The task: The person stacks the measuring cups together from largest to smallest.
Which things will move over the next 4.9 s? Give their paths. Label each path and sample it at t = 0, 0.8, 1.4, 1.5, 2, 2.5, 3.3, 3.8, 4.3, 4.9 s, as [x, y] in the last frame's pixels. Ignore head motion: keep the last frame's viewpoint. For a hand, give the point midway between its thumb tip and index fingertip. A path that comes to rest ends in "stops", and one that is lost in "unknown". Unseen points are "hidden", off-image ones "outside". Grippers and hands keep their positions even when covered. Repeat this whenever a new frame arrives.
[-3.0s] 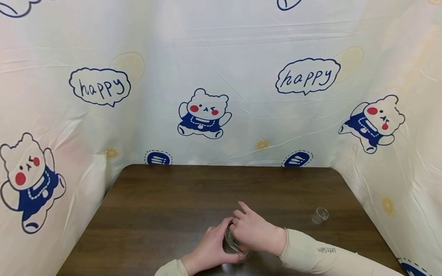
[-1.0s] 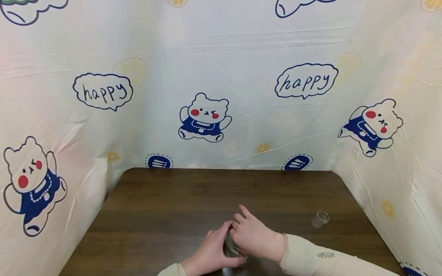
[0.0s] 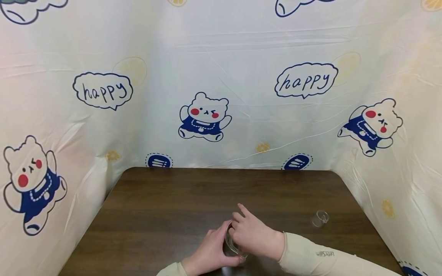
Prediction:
right hand: [230, 240] [230, 237] [241, 231] [245, 230] [257, 228] [276, 226] [298, 223] [312, 220] [315, 218] [316, 219]

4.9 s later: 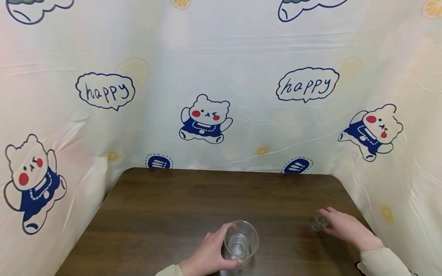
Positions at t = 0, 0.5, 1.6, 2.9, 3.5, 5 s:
smallest clear measuring cup: [320, 222] [320, 223] [320, 224] [310, 222] [303, 223] [282, 220]
right hand: [315, 223] [316, 223] [316, 225] [306, 224] [298, 224] [276, 219]

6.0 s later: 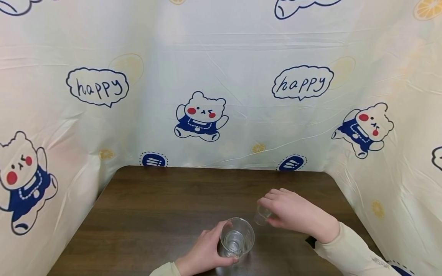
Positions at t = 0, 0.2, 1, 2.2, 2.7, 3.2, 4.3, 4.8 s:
smallest clear measuring cup: [263, 215] [259, 215] [250, 216] [237, 231] [236, 236] [234, 238] stops
right hand: [259, 214] [255, 215] [245, 218] [233, 230] [231, 234] [229, 237] [227, 241] [227, 241]

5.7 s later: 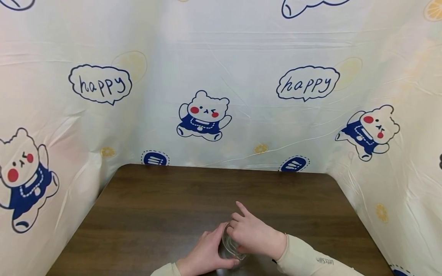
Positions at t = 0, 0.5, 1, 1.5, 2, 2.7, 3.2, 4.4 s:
right hand: [229, 241] [227, 239] [227, 238] [227, 237] [226, 238] [235, 233] [253, 222] [282, 214]

